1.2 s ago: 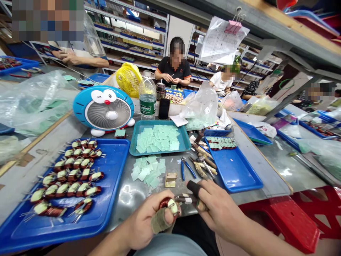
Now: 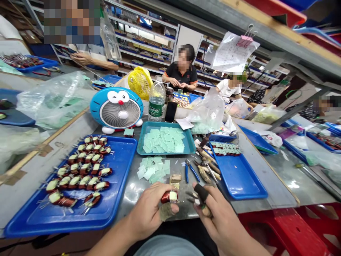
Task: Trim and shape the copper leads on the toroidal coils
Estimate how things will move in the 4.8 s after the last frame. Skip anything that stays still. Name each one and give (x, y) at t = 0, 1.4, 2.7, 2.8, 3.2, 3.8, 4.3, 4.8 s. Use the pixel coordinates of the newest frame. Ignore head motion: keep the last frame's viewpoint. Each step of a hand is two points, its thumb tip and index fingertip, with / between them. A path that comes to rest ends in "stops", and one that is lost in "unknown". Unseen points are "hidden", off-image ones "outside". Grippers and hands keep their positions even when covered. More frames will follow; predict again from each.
toroidal copper coil: (169, 198) (159, 179) (182, 189) (184, 188) (185, 184) (187, 184) (192, 190) (193, 192)
pliers with dark taped handles: (199, 202) (181, 165) (208, 183) (210, 183) (216, 182) (219, 185) (220, 187) (221, 188)
small green insulating plate: hidden (172, 169) (194, 184) (196, 185) (197, 184) (199, 185) (201, 187) (201, 189)
left hand: (177, 206)/(177, 194) (167, 187)/(157, 175) (188, 196)/(189, 184) (188, 196)/(191, 185) (185, 198)/(192, 186) (190, 198)/(197, 187) (195, 197)/(200, 186) (198, 200)/(204, 189)
right hand: (200, 205)/(191, 184) (172, 170)/(171, 168) (197, 194)/(194, 180) (199, 193)/(194, 180) (200, 192)/(196, 179) (201, 196)/(201, 181) (203, 197)/(203, 178) (204, 199)/(202, 181)

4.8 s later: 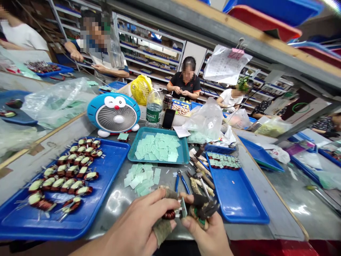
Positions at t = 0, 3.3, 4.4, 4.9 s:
toroidal copper coil: (169, 212) (182, 157) (184, 144) (184, 143)
pliers with dark taped handles: (207, 210) (184, 206) stops
small green insulating plate: (184, 208) hidden (184, 197) (184, 197)
left hand: (173, 222)/(183, 210) (186, 152)/(183, 153) (182, 140)/(188, 142) (181, 140)/(187, 142)
right hand: (185, 221)/(186, 199) (207, 135)/(207, 138) (210, 158)/(209, 160) unknown

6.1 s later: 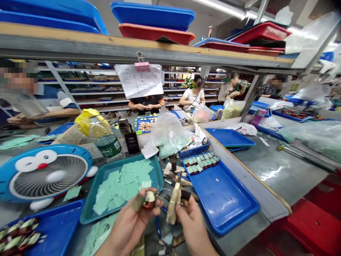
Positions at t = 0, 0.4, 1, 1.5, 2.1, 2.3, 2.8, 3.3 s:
toroidal copper coil: (150, 200) (149, 228) (118, 250) outside outside outside outside outside
cutters with cream taped handles: (175, 197) (161, 229) (172, 232) (163, 242) (167, 244) (175, 241) (181, 246) (175, 239)
left hand: (148, 189)/(157, 192) (147, 214)/(158, 214) (126, 253)/(135, 230) outside/(130, 246) outside/(136, 254) outside/(145, 251) outside/(148, 249) outside
right hand: (176, 203)/(176, 193) (165, 211)/(162, 216) (169, 241)/outside (171, 245)/(154, 225) (171, 252)/(167, 254) (172, 247)/(177, 255) (184, 253)/outside (183, 252)/(166, 223)

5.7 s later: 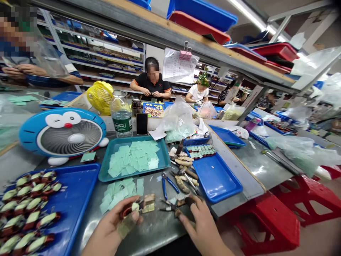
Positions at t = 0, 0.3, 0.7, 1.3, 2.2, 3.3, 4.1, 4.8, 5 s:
toroidal copper coil: (132, 210) (130, 226) (118, 223) (118, 222) (157, 223) (154, 224) (153, 229) (157, 218) (158, 219)
pliers with dark taped handles: (176, 207) (179, 216) (194, 208) (176, 197) (180, 217) (188, 215) (185, 223) (188, 214) (191, 215)
small green insulating plate: (173, 201) (173, 201) (173, 201) (173, 205) (166, 226) (173, 218) (171, 223) (177, 215) (178, 217)
left hand: (141, 211)/(139, 200) (142, 231)/(141, 212) (119, 221)/(127, 210) (119, 220)/(128, 213) (159, 221)/(166, 217) (161, 238)/(165, 214) (161, 245)/(166, 221) (163, 237)/(171, 217) (165, 234)/(171, 219)
right hand: (186, 215)/(187, 210) (181, 221)/(185, 215) (204, 210)/(186, 208) (175, 210)/(175, 208) (173, 220)/(167, 215) (174, 225)/(172, 207) (173, 233)/(168, 217) (176, 228)/(174, 208) (177, 231)/(176, 208)

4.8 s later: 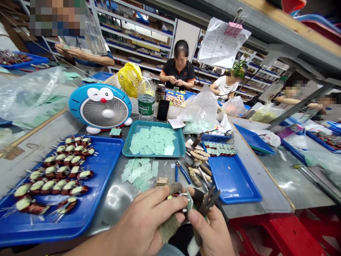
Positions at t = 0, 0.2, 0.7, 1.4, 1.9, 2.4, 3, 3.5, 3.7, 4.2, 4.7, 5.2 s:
toroidal copper coil: (174, 199) (176, 200) (177, 200) (180, 211) (182, 196) (185, 194) (186, 195) (183, 200) (179, 199) (171, 197) (171, 204) (170, 204)
pliers with dark taped handles: (206, 205) (209, 207) (214, 211) (210, 219) (207, 199) (214, 208) (214, 212) (213, 214) (207, 206) (195, 198) (194, 204) (195, 207)
small green insulating plate: (190, 202) (191, 204) (194, 206) (191, 208) (191, 198) (196, 200) (197, 204) (195, 207) (191, 205) (182, 200) (182, 202) (182, 206)
left hand: (178, 218)/(188, 202) (183, 217)/(189, 204) (185, 219)/(192, 210) (186, 220)/(190, 216) (183, 213)/(189, 201) (187, 213)/(197, 198) (187, 213)/(196, 204) (187, 222)/(191, 215) (185, 218)/(188, 210) (178, 203)/(177, 199) (173, 218)/(179, 203) (176, 226)/(181, 216)
right hand: (190, 214)/(189, 195) (192, 217)/(192, 196) (195, 217)/(196, 198) (193, 218)/(194, 199) (193, 208)/(194, 185) (196, 211)/(199, 192) (197, 214)/(199, 194) (194, 219)/(195, 197) (193, 214)/(191, 195) (184, 209)/(182, 189) (182, 212)/(181, 194) (185, 215)/(182, 198)

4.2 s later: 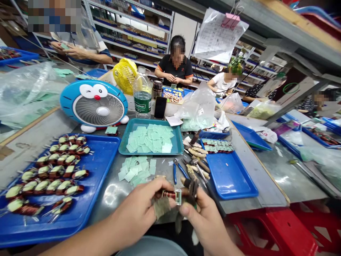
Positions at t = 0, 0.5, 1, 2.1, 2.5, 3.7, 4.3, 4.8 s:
toroidal copper coil: (168, 195) (167, 202) (166, 201) (170, 202) (169, 204) (158, 204) (150, 195) (147, 186)
pliers with dark taped handles: (192, 195) (191, 201) (192, 204) (198, 207) (196, 207) (180, 212) (187, 193) (183, 203)
small green insulating plate: (178, 197) (179, 199) (179, 203) (183, 206) (182, 207) (166, 208) (157, 191) (153, 184)
left hand: (175, 200)/(174, 196) (170, 215)/(176, 200) (172, 223)/(178, 213) (180, 225)/(182, 212) (177, 227)/(178, 219) (161, 199)/(163, 213) (153, 186)/(155, 204) (146, 183)/(151, 194)
right hand: (181, 206)/(179, 186) (179, 208)/(178, 191) (182, 212)/(180, 195) (186, 214)/(185, 197) (183, 216)/(181, 200) (165, 217)/(166, 200) (170, 203)/(172, 191) (173, 221)/(174, 197)

